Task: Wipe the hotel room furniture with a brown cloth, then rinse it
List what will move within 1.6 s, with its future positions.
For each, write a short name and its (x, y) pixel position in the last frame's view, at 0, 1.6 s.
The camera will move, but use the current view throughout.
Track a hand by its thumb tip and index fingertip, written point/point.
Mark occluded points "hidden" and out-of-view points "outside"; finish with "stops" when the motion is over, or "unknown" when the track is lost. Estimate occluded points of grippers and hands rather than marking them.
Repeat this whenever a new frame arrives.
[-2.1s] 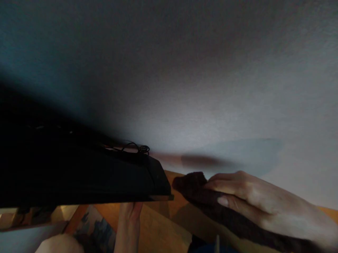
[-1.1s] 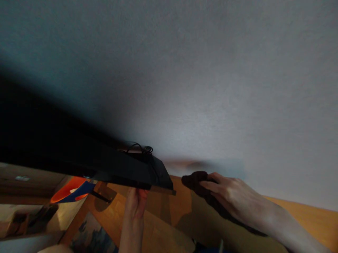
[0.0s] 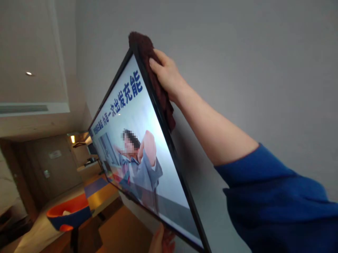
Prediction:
brown cloth: (153, 74) outside
left hand: (164, 219)/(167, 220) outside
right hand: (163, 56)/(147, 57) outside

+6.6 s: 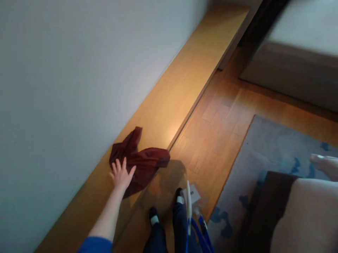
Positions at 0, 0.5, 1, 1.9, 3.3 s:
brown cloth: (137, 162) (147, 128) (154, 124) (173, 87) (205, 30)
left hand: (133, 166)/(125, 159) (159, 126)/(151, 117) (153, 129)/(144, 123) (169, 93)/(161, 90) (199, 34)/(195, 33)

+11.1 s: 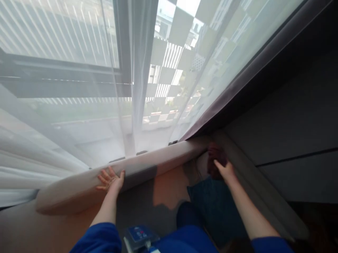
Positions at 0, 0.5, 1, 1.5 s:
brown cloth: (216, 160) (146, 160) (239, 146) (217, 141)
left hand: (121, 170)/(107, 169) (111, 171)/(96, 175) unknown
right hand: (213, 158)/(215, 152) (154, 165)/(145, 160) (236, 148)/(240, 145) (213, 141)/(215, 138)

